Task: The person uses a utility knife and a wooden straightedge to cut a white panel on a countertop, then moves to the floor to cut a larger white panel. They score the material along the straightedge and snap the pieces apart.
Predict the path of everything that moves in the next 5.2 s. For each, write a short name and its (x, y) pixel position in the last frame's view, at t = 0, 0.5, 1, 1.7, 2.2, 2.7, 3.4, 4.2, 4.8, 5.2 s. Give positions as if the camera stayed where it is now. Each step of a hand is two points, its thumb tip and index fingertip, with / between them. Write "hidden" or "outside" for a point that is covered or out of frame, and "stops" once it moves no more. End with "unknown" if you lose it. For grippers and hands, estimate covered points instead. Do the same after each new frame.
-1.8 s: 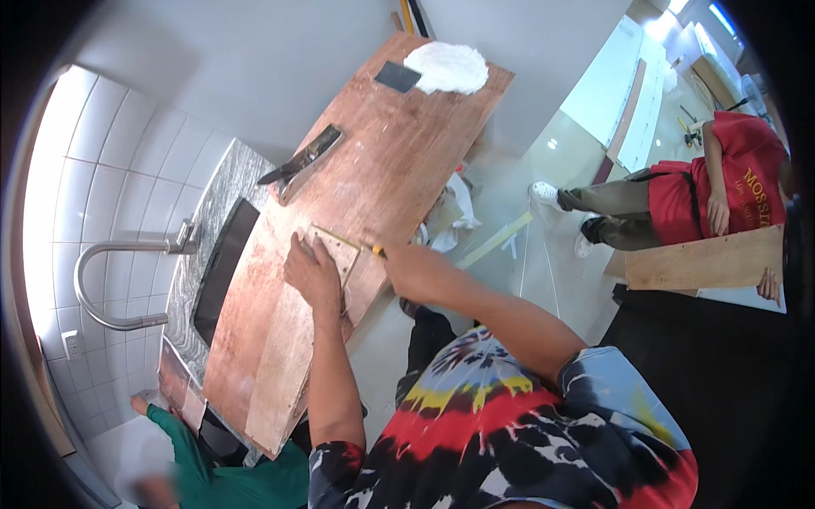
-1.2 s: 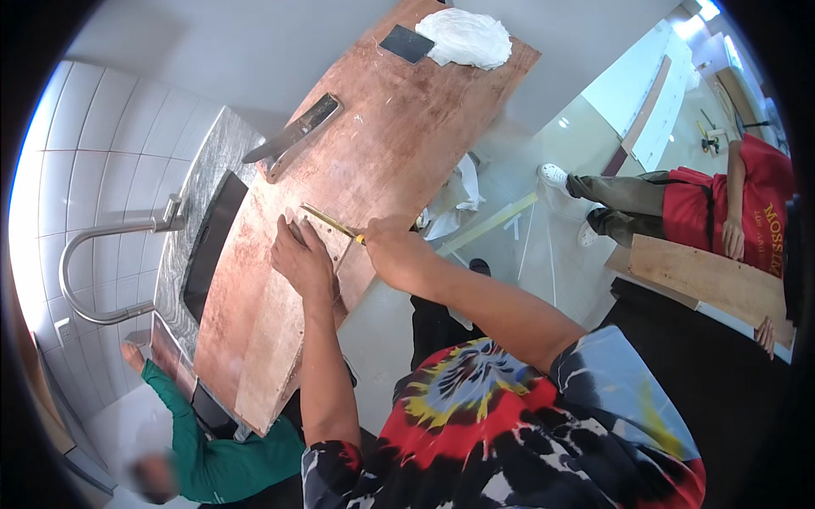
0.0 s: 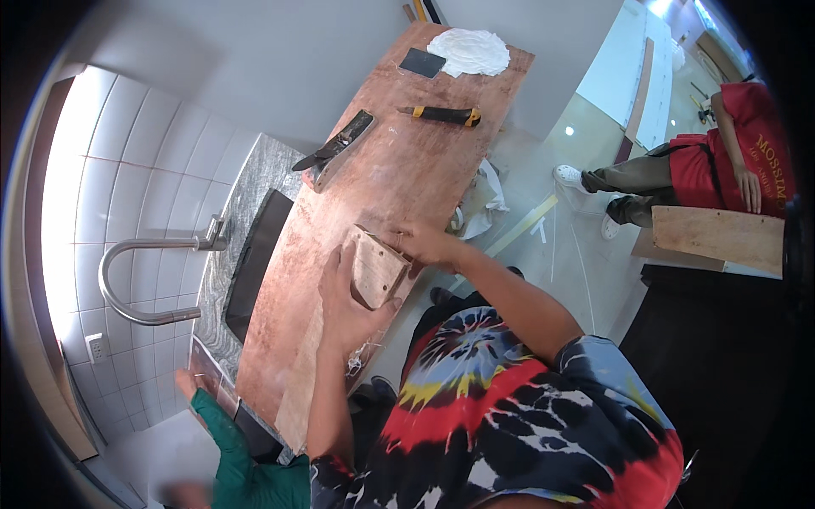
plywood plank with white laminate face: (325, 337) (344, 343) (338, 325) (342, 338) (333, 305) (311, 309) (308, 329) (320, 325) stops
metal hand plane: (336, 149) (336, 149) (336, 149) (336, 149) (336, 149) (336, 150) (478, 331) (447, 328) (443, 301) (440, 313)
thin laminate offcut strip: (385, 243) (529, 166) hidden hidden hidden hidden hidden hidden hidden hidden
left hand: (394, 302)/(353, 245) (387, 335)/(377, 271) (390, 274)/(372, 248) (372, 359)/(362, 372) (379, 323)/(357, 329) (351, 322)/(324, 321) (392, 322)/(383, 318) (410, 326)/(391, 313) (400, 310)/(382, 298) (402, 310)/(385, 301)
right hand: (381, 236)/(382, 248) (525, 173)/(531, 180) (432, 272)/(424, 237) (414, 255)/(416, 247) (467, 281)/(466, 273) (351, 156)/(326, 136) (479, 318)/(472, 316) (435, 325)/(457, 317) (436, 291)/(449, 282) (430, 310)/(458, 301)

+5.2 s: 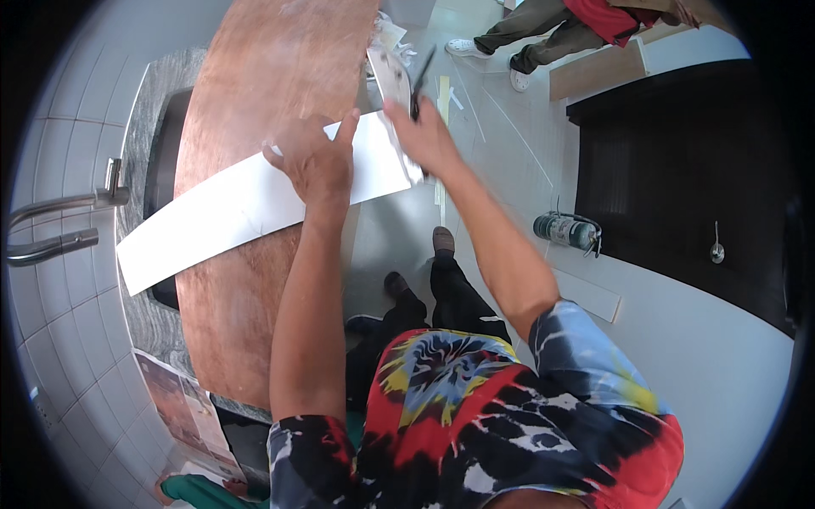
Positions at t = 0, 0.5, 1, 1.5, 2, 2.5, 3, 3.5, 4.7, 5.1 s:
plywood plank with white laminate face: (255, 199) (252, 197) (250, 197) (247, 199) (249, 202) (249, 203) (256, 201) (256, 198) (233, 213) (223, 219)
metal hand plane: (400, 108) (385, 86) (389, 93) (391, 99) (391, 129) (396, 146) (400, 177) (411, 206) (394, 44) (276, 17)
left hand: (354, 121)/(328, 129) (351, 121)/(328, 133) (345, 123)/(321, 131) (348, 122)/(322, 131) (341, 125)/(317, 134) (337, 126)/(312, 132) (330, 127)/(303, 140) (320, 133)/(297, 146) (375, 134)/(347, 129) (308, 149)/(298, 147)
right hand: (387, 110)/(412, 107) (375, 89)/(399, 82) (377, 95)/(399, 88) (381, 109)/(399, 103) (380, 140)/(399, 124) (386, 154)/(398, 140) (394, 191)/(396, 172) (406, 227)/(406, 203) (398, 63)/(405, 36) (275, 43)/(262, 15)

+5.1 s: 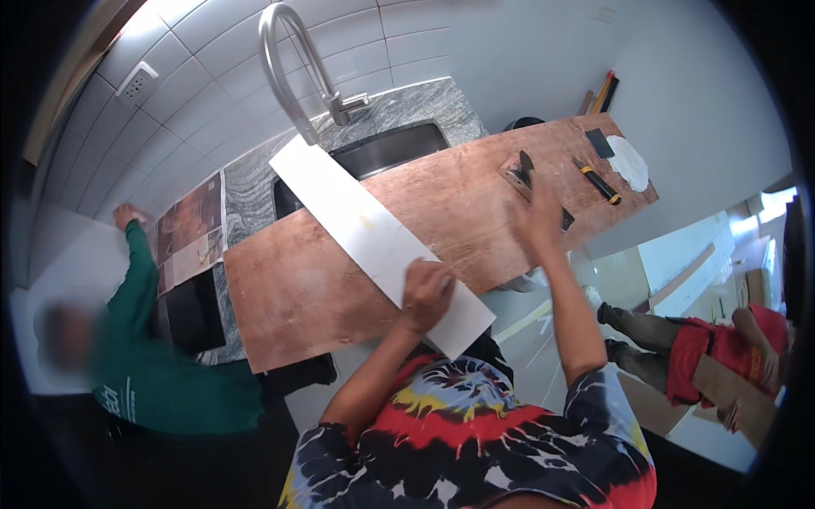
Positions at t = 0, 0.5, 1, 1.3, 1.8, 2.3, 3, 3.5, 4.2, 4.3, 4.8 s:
plywood plank with white laminate face: (373, 239) (380, 253) (409, 266) (402, 272) (394, 292) (373, 307) (418, 275) (426, 247) (445, 212) (440, 214) (442, 276)
left hand: (449, 277)/(447, 271) (412, 319)/(385, 316) (422, 328)/(415, 314) (423, 340)/(414, 326) (421, 367)/(416, 351) (409, 384)/(422, 362) (448, 348)/(431, 339) (489, 337)/(474, 314) (415, 227)/(405, 187) (420, 205)/(429, 164) (412, 295)/(420, 278)
right hand: (512, 201)/(529, 176) (451, 312)/(450, 290) (477, 302)/(467, 278) (450, 254)/(446, 252) (479, 305)/(485, 312) (462, 330)/(451, 314) (503, 285)/(507, 279) (497, 359)/(502, 293) (540, 303)/(541, 282) (538, 305)/(539, 285) (566, 277)/(573, 250)

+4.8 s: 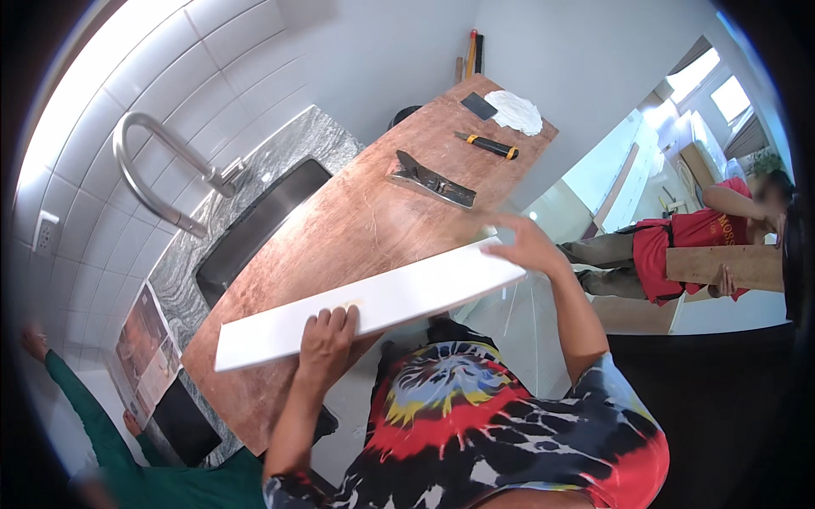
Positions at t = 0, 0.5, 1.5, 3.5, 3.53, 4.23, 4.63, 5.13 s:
plywood plank with white laminate face: (369, 303) (392, 301) (407, 254) (362, 319) (360, 318) (344, 320) (351, 331) (340, 337)
yellow and black utility knife: (489, 145) (489, 145) (489, 145) (489, 145) (489, 145) (478, 150) (319, 242) (245, 332)
metal hand plane: (433, 182) (436, 167) (544, 257) (472, 119) (470, 121) (466, 116) stops
left hand: (350, 332)/(350, 314) (362, 336)/(362, 304) (378, 298)/(380, 259) (318, 353)/(312, 332) (319, 350)/(312, 327) (319, 345)/(294, 348) (293, 343)/(274, 358) (277, 354)/(262, 367)
right hand: (486, 252)/(484, 223) (441, 186)/(445, 166) (541, 258)/(529, 262) (473, 129)/(479, 111) (472, 130)/(477, 111) (486, 159)/(483, 141) (329, 241)/(333, 248) (261, 336)/(261, 335)

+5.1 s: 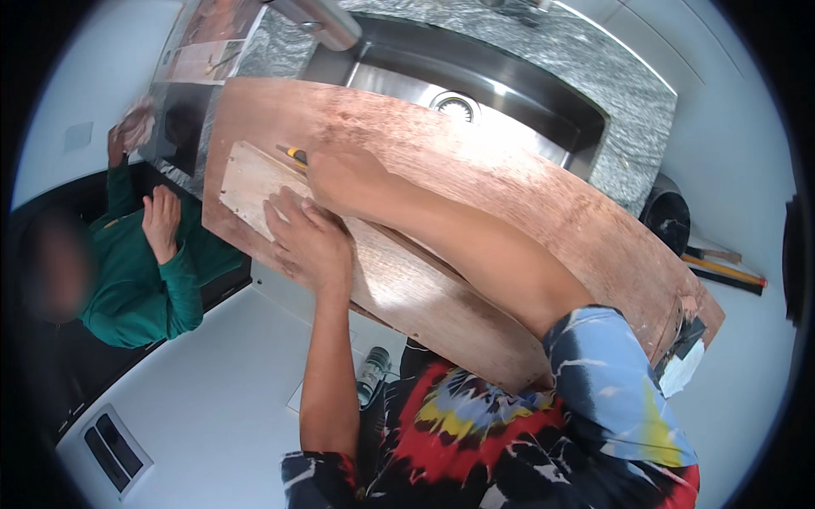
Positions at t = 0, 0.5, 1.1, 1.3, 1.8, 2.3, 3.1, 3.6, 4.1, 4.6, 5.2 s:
yellow and black utility knife: (302, 157) (254, 142) (284, 161) (357, 209) (257, 141) (243, 143) (284, 144) (252, 143) (247, 142) (273, 156) (278, 125)
right hand: (315, 175)/(318, 167) (275, 157)/(274, 155) (307, 185)/(300, 171) (383, 223)/(379, 203) (278, 156)/(279, 154) (268, 160)/(268, 158) (309, 165)/(315, 156) (277, 157)/(277, 155) (276, 160)/(271, 157) (294, 180)/(291, 169) (304, 153)/(308, 143)

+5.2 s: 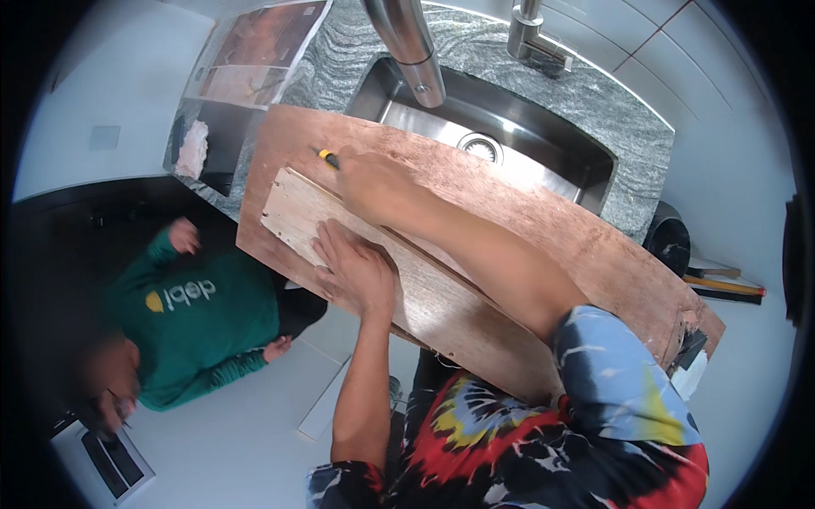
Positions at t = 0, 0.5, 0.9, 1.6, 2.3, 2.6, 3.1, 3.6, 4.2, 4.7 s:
plywood plank with white laminate face: (411, 290) (410, 289) (408, 289) (404, 292) (425, 289) (419, 295) (422, 294) (426, 294) (435, 291) (433, 298)
yellow and black utility knife: (332, 160) (296, 173) (294, 175) (380, 226) (423, 216) (365, 212) (359, 215) (444, 264) (418, 214) (374, 220)
right hand: (352, 188)/(355, 179) (318, 193)/(315, 187) (318, 198)/(314, 192) (405, 241)/(389, 226) (429, 232)/(436, 220) (385, 232)/(376, 226) (382, 239)/(378, 227) (466, 280)/(459, 271) (436, 237)/(435, 222) (396, 242)/(390, 228)

